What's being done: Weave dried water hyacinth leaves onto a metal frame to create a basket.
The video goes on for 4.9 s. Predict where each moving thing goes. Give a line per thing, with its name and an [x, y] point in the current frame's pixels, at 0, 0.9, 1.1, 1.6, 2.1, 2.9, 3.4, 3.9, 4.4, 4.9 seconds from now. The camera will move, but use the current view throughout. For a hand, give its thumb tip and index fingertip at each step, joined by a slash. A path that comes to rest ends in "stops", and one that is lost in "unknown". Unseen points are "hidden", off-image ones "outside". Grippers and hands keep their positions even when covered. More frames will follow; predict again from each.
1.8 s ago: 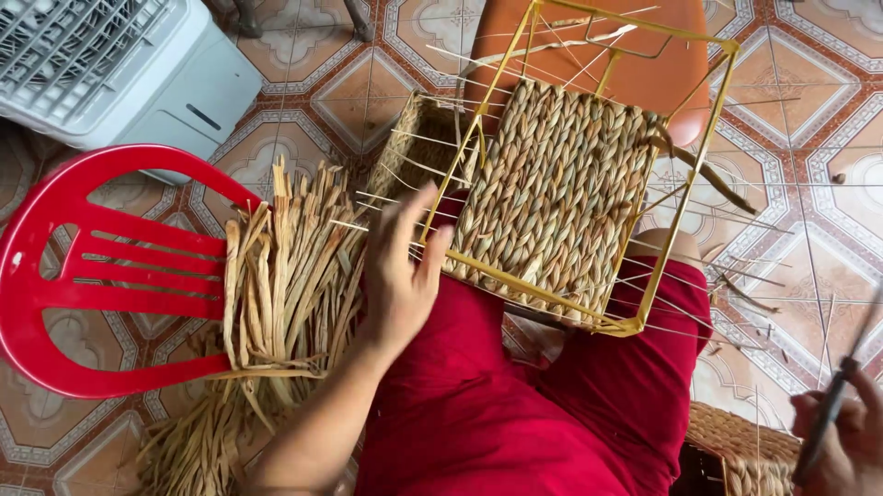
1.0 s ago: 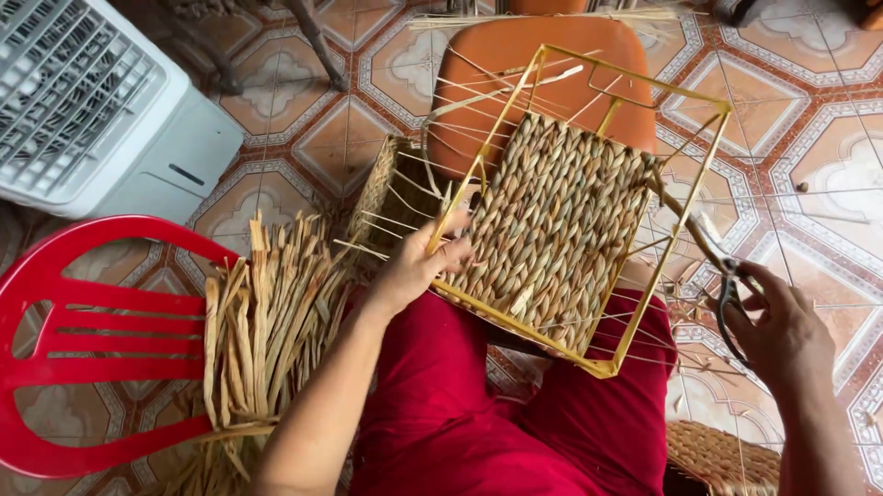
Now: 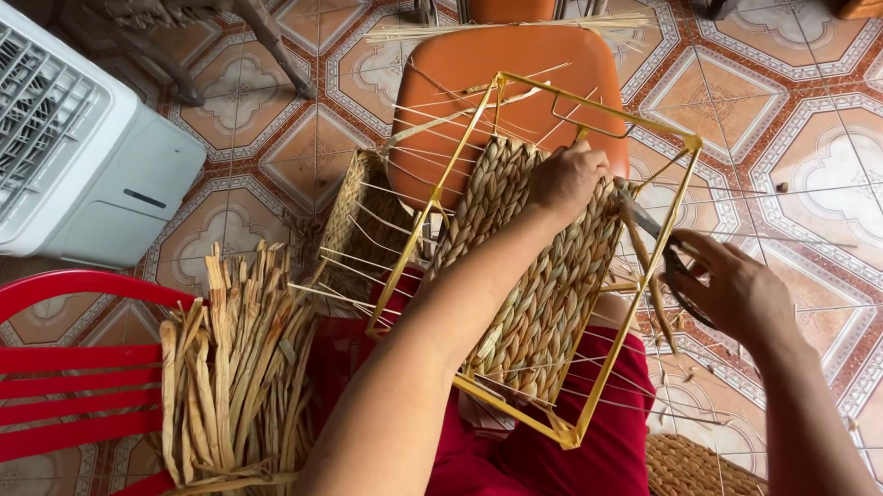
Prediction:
black-handled scissors: [665, 241] [652, 224] [647, 217] [643, 229] [623, 213] [618, 208] [612, 211] [612, 217] [676, 252] [654, 235]
left hand: [605, 170]/[601, 171] [601, 161]/[596, 166] [600, 160]/[597, 167] [552, 156]/[548, 166] [554, 177]/[566, 170] [559, 173]/[572, 162] [565, 164]/[559, 173] [574, 161]/[565, 169] [619, 227]/[591, 228] [624, 204]/[616, 209]
right hand: [670, 279]/[679, 242] [658, 255]/[665, 227] [660, 244]/[657, 218] [656, 261]/[657, 229] [623, 239]/[635, 212] [611, 236]/[626, 211] [617, 240]/[624, 210] [617, 240]/[621, 216] [682, 293]/[693, 257] [658, 273]/[669, 241]

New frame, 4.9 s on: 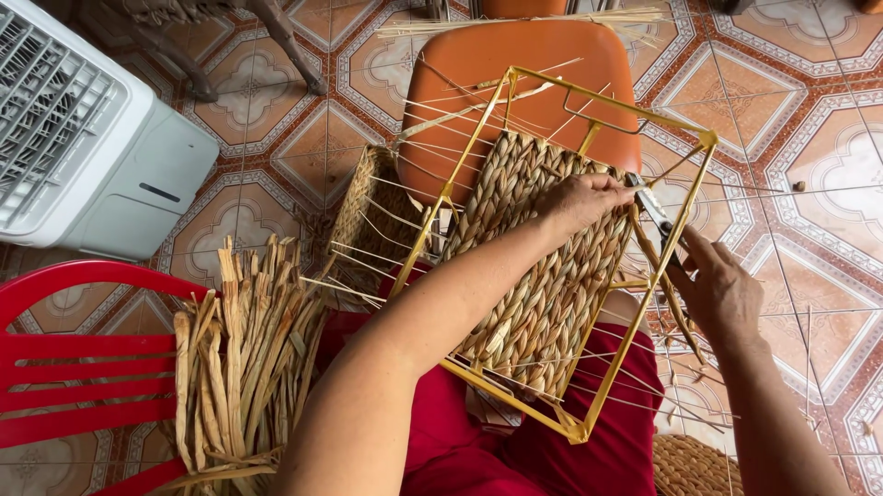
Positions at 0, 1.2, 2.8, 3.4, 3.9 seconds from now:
yellow metal basket frame with woven base: [535, 262] [541, 257] [524, 379] [517, 361] [517, 358]
black-handled scissors: [665, 227] [666, 242] outside [621, 409] [627, 380]
long brown hyacinth stalk end: [669, 293] [697, 157] hidden hidden hidden
left hand: [635, 195]/[626, 200] [642, 161]/[640, 168] [411, 292]/[445, 268] [607, 285]/[611, 284] [615, 277]/[616, 270]
right hand: [668, 266]/[680, 233] [671, 284]/[682, 248] outside [600, 479]/[643, 416] [592, 438]/[646, 382]

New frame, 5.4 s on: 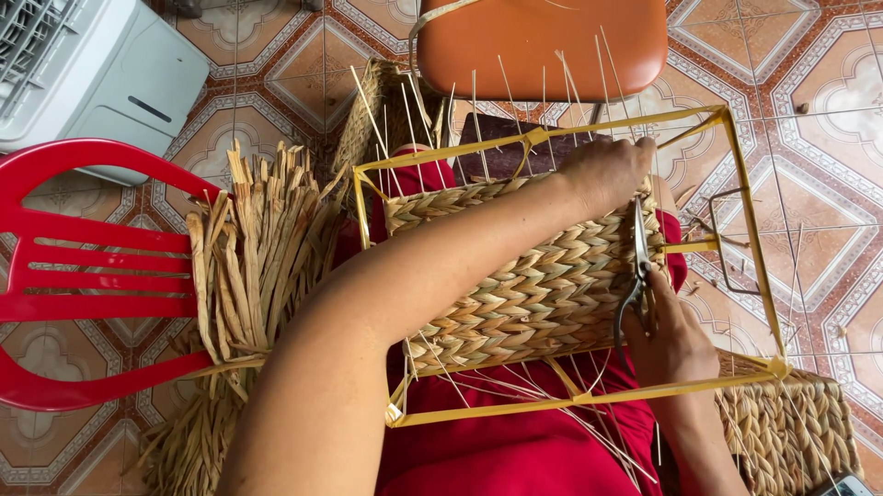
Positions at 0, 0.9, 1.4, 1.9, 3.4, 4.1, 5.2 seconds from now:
yellow metal basket frame with woven base: [531, 269] [533, 262] [534, 263] [527, 259] [549, 254] [550, 256] [542, 255]
black-handled scissors: [642, 269] [638, 283] [639, 280] [622, 266] [642, 342] [683, 358] [704, 373]
left hand: [634, 171]/[633, 161] [597, 184]/[599, 176] [604, 205]/[596, 184] [605, 209]/[593, 191] [609, 292]/[610, 282] [623, 270]/[633, 276] [614, 273]/[616, 272]
right hand: [627, 314]/[660, 275] [633, 332]/[652, 280] [634, 329]/[654, 277] [616, 318]/[632, 266] [655, 398]/[660, 339] [682, 414]/[696, 358] [709, 435]/[715, 373]

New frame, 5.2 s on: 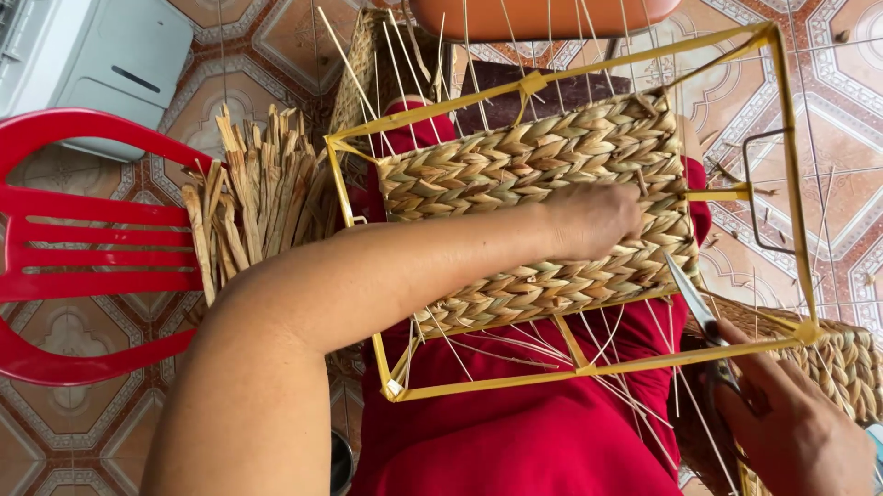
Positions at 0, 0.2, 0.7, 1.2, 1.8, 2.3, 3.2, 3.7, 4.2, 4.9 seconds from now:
yellow metal basket frame with woven base: [541, 216] [540, 212] [542, 215] [542, 214] [540, 216] [516, 222] [537, 230] [541, 235] [537, 232] [536, 222]
black-handled scissors: [712, 331] [704, 349] [707, 358] [694, 350] [700, 368] [665, 269] [594, 225] [585, 212] [596, 244] [545, 231]
left hand: [616, 231]/[619, 230] [627, 241]/[639, 248] [622, 267]/[630, 275] [640, 262]/[637, 262] [607, 284]/[614, 273] [265, 146]/[279, 127] [540, 160]/[534, 164] [565, 141]/[560, 141] [464, 191]/[460, 187] [484, 177]/[483, 169]
right hand: [715, 393]/[723, 329] [720, 418]/[727, 359] [719, 428]/[724, 368] [715, 424]/[712, 365] [707, 419]/[718, 364] [659, 340]/[683, 267] [581, 284]/[605, 221] [583, 267]/[600, 203] [601, 295]/[611, 229] [564, 285]/[556, 222]

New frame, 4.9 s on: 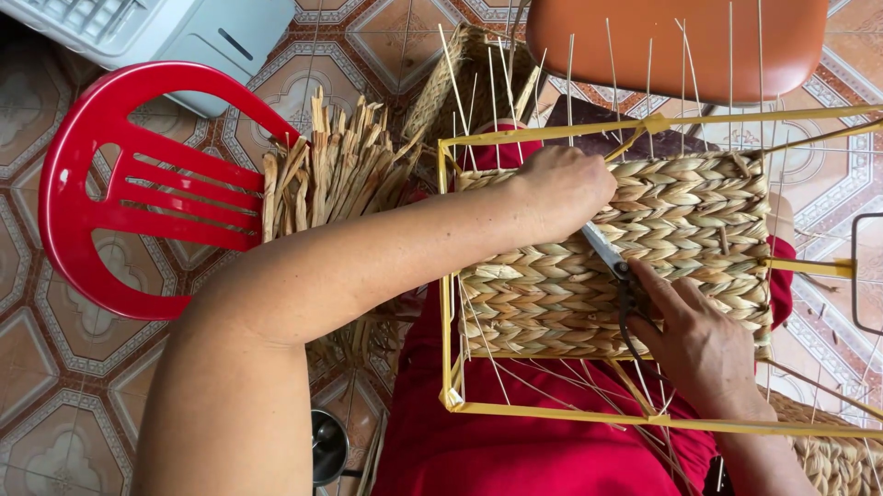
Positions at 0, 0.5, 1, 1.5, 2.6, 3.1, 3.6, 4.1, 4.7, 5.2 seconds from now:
yellow metal basket frame with woven base: [614, 258] [617, 254] [612, 259] [619, 257] [620, 254] [624, 254] [626, 253] [630, 242] [633, 239] [628, 246]
black-handled scissors: [621, 269] [634, 282] [579, 258] [622, 272] [606, 251] [672, 267] [624, 297] [600, 294] [631, 282] [577, 266]
small pale hyacinth leaf snippet: [497, 271] [497, 271] [497, 271] [497, 271] [497, 271] [497, 271] [513, 272] [522, 256] [479, 203] hidden
left hand: [568, 203]/[569, 196] [403, 134]/[414, 129] [508, 215]/[507, 201] [537, 201]/[543, 194] [555, 209]/[551, 205] [502, 203]/[504, 198] [495, 288]/[479, 266] [514, 258]/[502, 245] [461, 202]/[456, 207] [469, 238]/[478, 232]
right hand: [628, 326]/[635, 263] [642, 329]/[647, 271] [592, 310]/[590, 247] [629, 319]/[632, 266] [623, 301]/[618, 243] [665, 313]/[676, 257] [648, 342]/[630, 278] [626, 341]/[606, 275] [643, 328]/[637, 274] [600, 309]/[581, 250]

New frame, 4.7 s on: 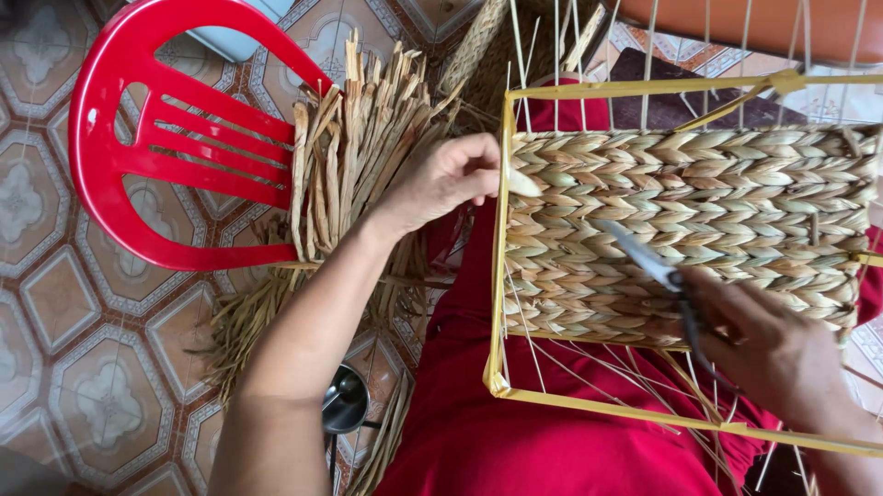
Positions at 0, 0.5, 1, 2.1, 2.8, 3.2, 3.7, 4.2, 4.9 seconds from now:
yellow metal basket frame with woven base: [684, 234] [680, 241] [680, 241] [689, 245] [728, 249] [710, 215] [701, 215] stops
black-handled scissors: [676, 280] [620, 258] [578, 248] [716, 329] [738, 308] [776, 241] [799, 486] [742, 447] [606, 353]
left hand: [503, 180]/[496, 185] [506, 219]/[517, 213] [504, 189]/[505, 185] [631, 250]/[626, 246] [561, 123]/[580, 97] [553, 192]/[551, 108] [519, 229]/[532, 227] [544, 276]/[540, 263] [533, 273]/[536, 264]
right hand: [682, 329]/[685, 273] [639, 305]/[628, 242] [601, 291]/[577, 228] [721, 394]/[737, 320] [734, 363]/[754, 305] [760, 293]/[793, 249] [812, 439]/[815, 413] unknown

